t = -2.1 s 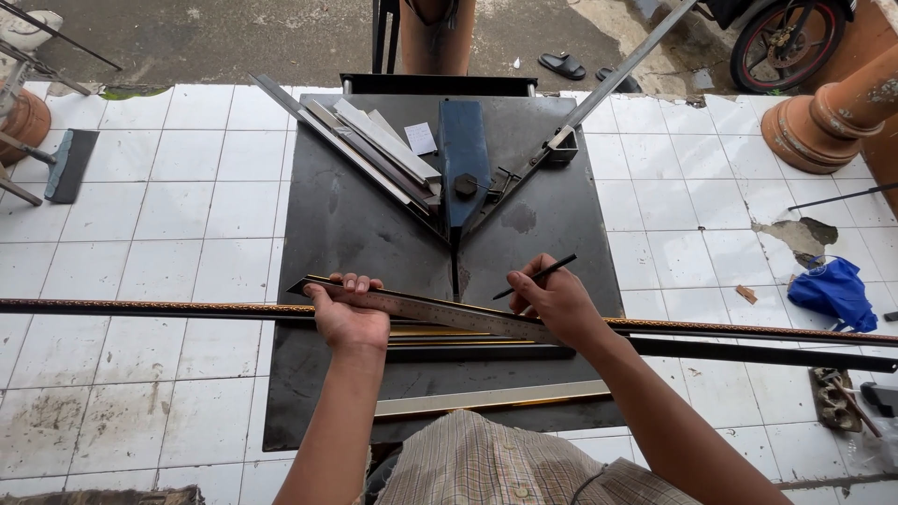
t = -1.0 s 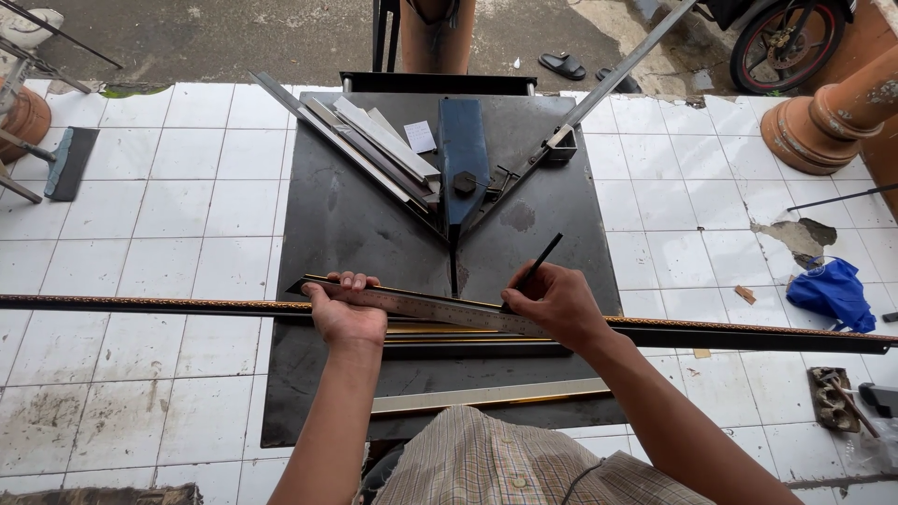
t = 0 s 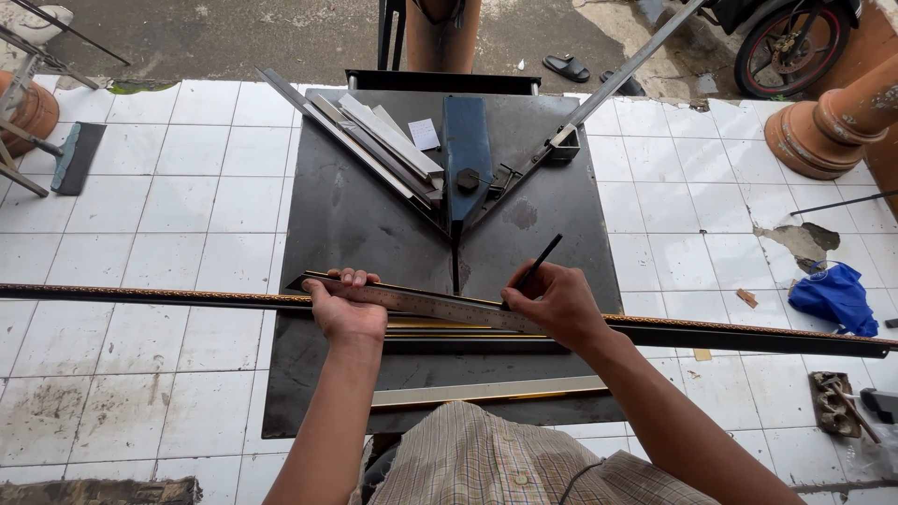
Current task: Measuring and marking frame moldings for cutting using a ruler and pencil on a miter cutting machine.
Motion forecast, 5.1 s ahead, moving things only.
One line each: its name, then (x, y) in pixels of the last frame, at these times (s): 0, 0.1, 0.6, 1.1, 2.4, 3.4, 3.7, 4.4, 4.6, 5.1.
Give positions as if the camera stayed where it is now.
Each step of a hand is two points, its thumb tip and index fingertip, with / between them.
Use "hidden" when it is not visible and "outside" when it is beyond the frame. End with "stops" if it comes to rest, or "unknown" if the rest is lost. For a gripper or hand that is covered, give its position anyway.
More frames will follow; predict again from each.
long steel ruler: (589, 328) (589, 328) (586, 328) (582, 328) (547, 326) (527, 366) stops
black pencil: (533, 269) (533, 270) (533, 271) (531, 272) (583, 337) (537, 377) (513, 367) (502, 364) stops
short gold-edged frame molding: (418, 293) (418, 294) (417, 293) (416, 294) (415, 315) (430, 339) (427, 342) (424, 331) (443, 304) (512, 251)
left hand: (305, 284)/(333, 275) (306, 285)/(334, 276) (305, 287)/(333, 277) (306, 287)/(332, 278) (293, 314)/(319, 301) (326, 339)/(354, 328) (318, 340)/(349, 330) (317, 287)/(356, 292) (356, 232)/(395, 240) (457, 300)/(449, 278)
right hand: (504, 295)/(504, 290) (504, 291)/(505, 289) (504, 291)/(505, 290) (503, 294)/(503, 293) (545, 324)/(550, 327) (510, 362)/(511, 360) (523, 359)/(525, 360) (501, 323)/(488, 317) (460, 318)/(450, 305) (509, 252)/(510, 255)

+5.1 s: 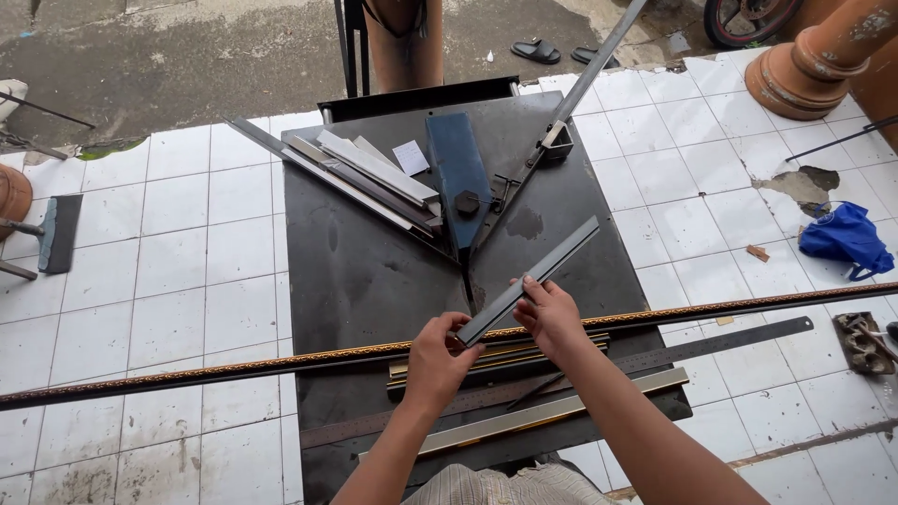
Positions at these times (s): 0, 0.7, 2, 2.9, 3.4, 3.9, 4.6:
short gold-edged frame molding: (529, 281) (511, 265) (511, 266) (495, 218) (496, 220) (497, 224) (495, 228)
left hand: (484, 346)/(470, 323) (452, 308)/(445, 305) (453, 316)/(446, 313) (457, 285)/(453, 283) (454, 283)/(452, 282) (451, 283)/(446, 281) (418, 280)/(382, 260)
right hand: (526, 280)/(525, 280) (474, 327)/(474, 329) (489, 303)/(489, 307) (491, 244)/(496, 219) (491, 247)/(495, 222) (492, 250)/(491, 229) (489, 260)/(487, 239)

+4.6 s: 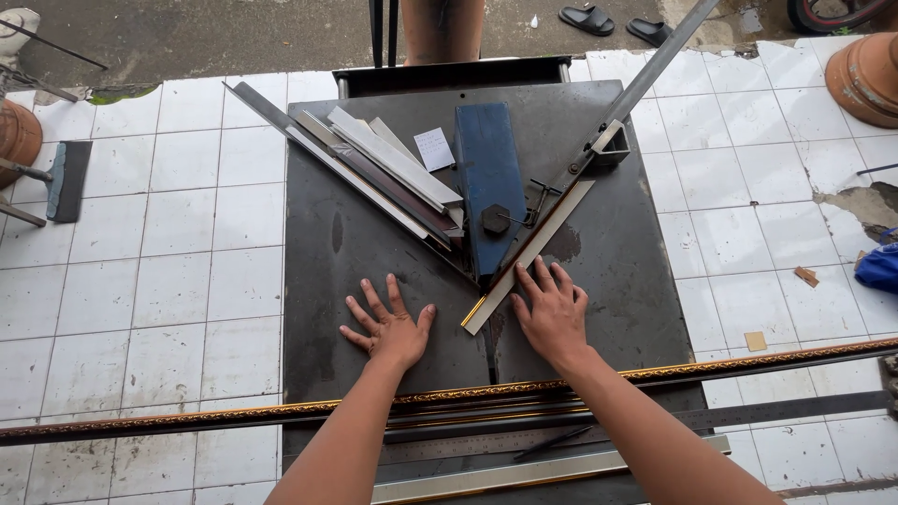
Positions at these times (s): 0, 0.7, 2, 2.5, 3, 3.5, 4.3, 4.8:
short gold-edged frame molding: (528, 257) (526, 251) (537, 246) (539, 256) (544, 260) (537, 252) (537, 241) (535, 244)
small gold-edged molding offcut: hidden hidden (456, 313) (421, 300) stops
left hand: (430, 308)/(390, 279) (428, 301)/(388, 271) (460, 327)/(450, 313) (427, 314)/(413, 292) stops
right hand: (516, 296)/(517, 268) (531, 297)/(514, 262) (534, 304)/(515, 268) (509, 276)/(531, 289) (526, 288)/(531, 297) (520, 287)/(531, 256) (515, 273)/(531, 242) (508, 278)/(527, 246)

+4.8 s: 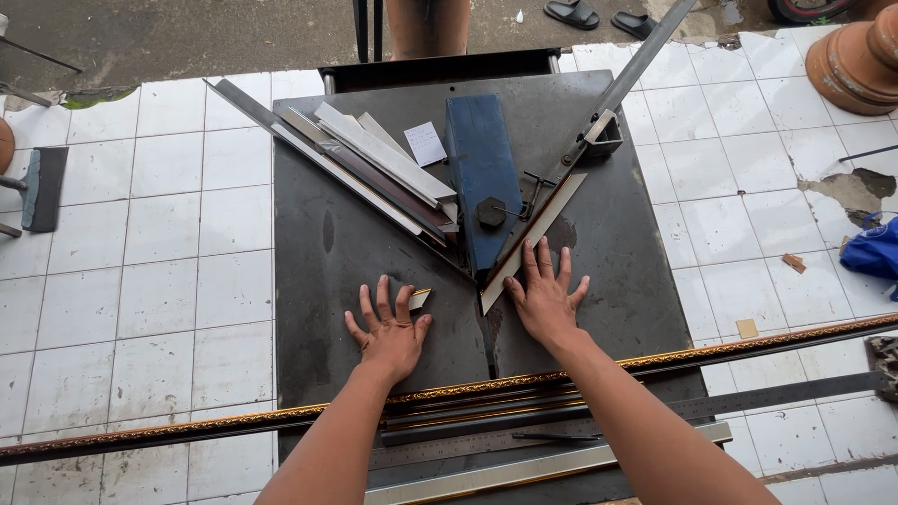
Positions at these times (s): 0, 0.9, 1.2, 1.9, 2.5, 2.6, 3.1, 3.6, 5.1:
short gold-edged frame molding: (533, 240) (532, 237) (528, 208) (532, 228) (532, 236) (531, 234) (529, 224) (525, 196) (529, 223)
black sliding miter cutter table: (480, 286) (478, 285) (475, 253) (478, 276) (478, 282) (478, 282) (476, 270) (472, 240) (475, 269)
left hand: (427, 315)/(411, 291) (427, 314)/(410, 290) (423, 283)/(407, 261) (426, 305)/(410, 282) (427, 311)/(410, 287) (426, 312)/(410, 288) (425, 299)/(409, 277) (421, 269)/(405, 248) (411, 290)/(365, 261)
right hand: (507, 276)/(525, 242) (509, 270)/(525, 239) (503, 241)/(521, 211) (506, 262)/(525, 231) (508, 270)/(526, 238) unknown

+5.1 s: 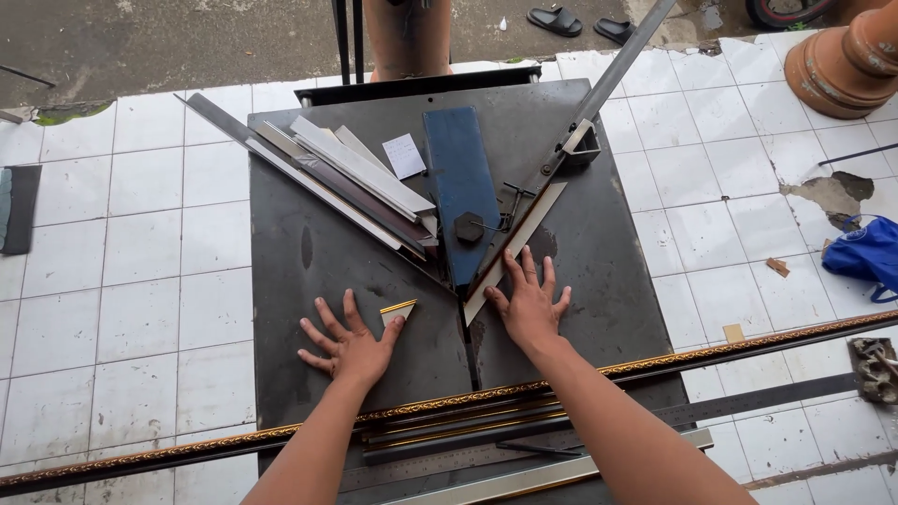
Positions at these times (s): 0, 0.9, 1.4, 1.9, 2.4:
short gold-edged frame molding: (514, 251) (513, 256) (512, 257) (505, 218) (512, 253)
black sliding miter cutter table: (460, 299) (459, 304) (459, 305) (451, 262) (457, 299)
left hand: (395, 320)/(348, 292) (397, 322)/(347, 295) (396, 323)/(347, 296) (388, 283)/(341, 258) (395, 321)/(346, 294)
right hand: (489, 288)/(506, 253) (487, 292)/(506, 258) (489, 294)/(506, 259) (481, 255)/(498, 222) (488, 290)/(505, 255)

